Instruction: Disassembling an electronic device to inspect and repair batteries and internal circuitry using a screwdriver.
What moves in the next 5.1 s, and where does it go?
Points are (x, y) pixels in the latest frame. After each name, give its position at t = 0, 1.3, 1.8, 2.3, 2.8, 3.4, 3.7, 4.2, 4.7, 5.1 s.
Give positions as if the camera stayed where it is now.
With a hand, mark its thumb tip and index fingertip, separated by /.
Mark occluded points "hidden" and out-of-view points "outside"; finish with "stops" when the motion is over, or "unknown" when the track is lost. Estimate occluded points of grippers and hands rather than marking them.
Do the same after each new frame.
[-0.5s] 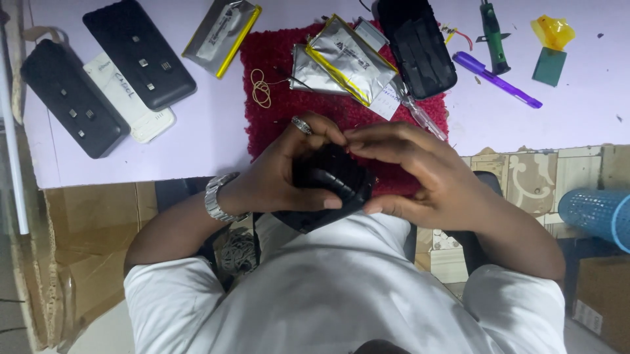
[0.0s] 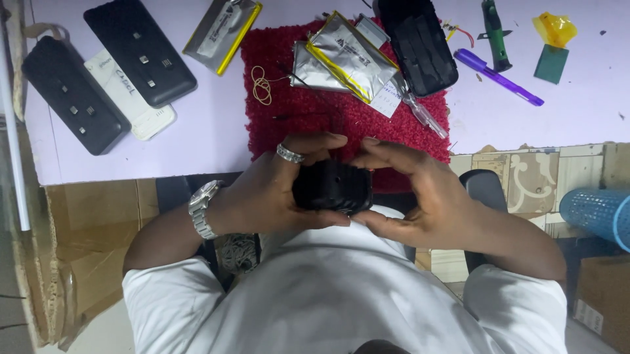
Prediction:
black plastic power bank shell with slotted end: (333, 187) (318, 182) (321, 181) (275, 149) (272, 122) (296, 132) (298, 132) (302, 137) (293, 141) (293, 141)
green circuit board with attached black cables: hidden (360, 175) (368, 184) (433, 175) (444, 146) (462, 123) (466, 127) (468, 142) (401, 172) (389, 127)
left hand: (337, 225)/(333, 140) (327, 159)/(360, 114) (321, 152)/(365, 108) (256, 119)/(301, 60) (263, 90)/(267, 63) (284, 91)/(289, 55) (299, 105)/(289, 61) (319, 128)/(315, 81) (390, 224)/(404, 159) (368, 163)/(372, 98)
right hand: (360, 223)/(362, 140) (381, 169)/(394, 143) (387, 176)/(397, 166) (465, 173)/(472, 158) (478, 124)/(488, 111) (489, 96)/(491, 72) (492, 104)/(495, 72) (456, 147)/(510, 88) (398, 163)/(425, 97) (425, 108)/(419, 52)

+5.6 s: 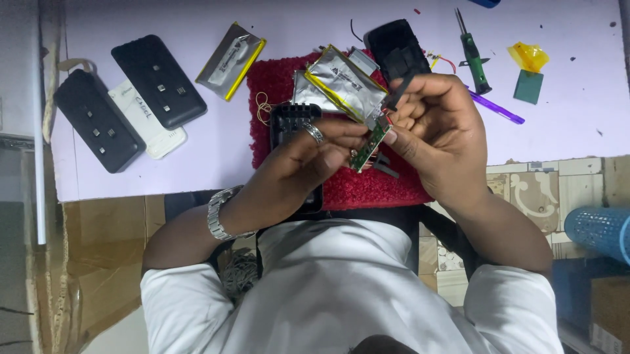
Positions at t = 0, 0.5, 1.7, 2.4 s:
green circuit board with attached black cables: (370, 146) (338, 137) (336, 143) (340, 134)
left hand: (339, 156)/(366, 132) (336, 149)/(339, 139) (328, 153)/(337, 166) (329, 150)/(341, 149)
right hand: (382, 131)/(403, 87) (384, 151)/(397, 122) (363, 158)/(366, 156) (354, 144)/(359, 138)

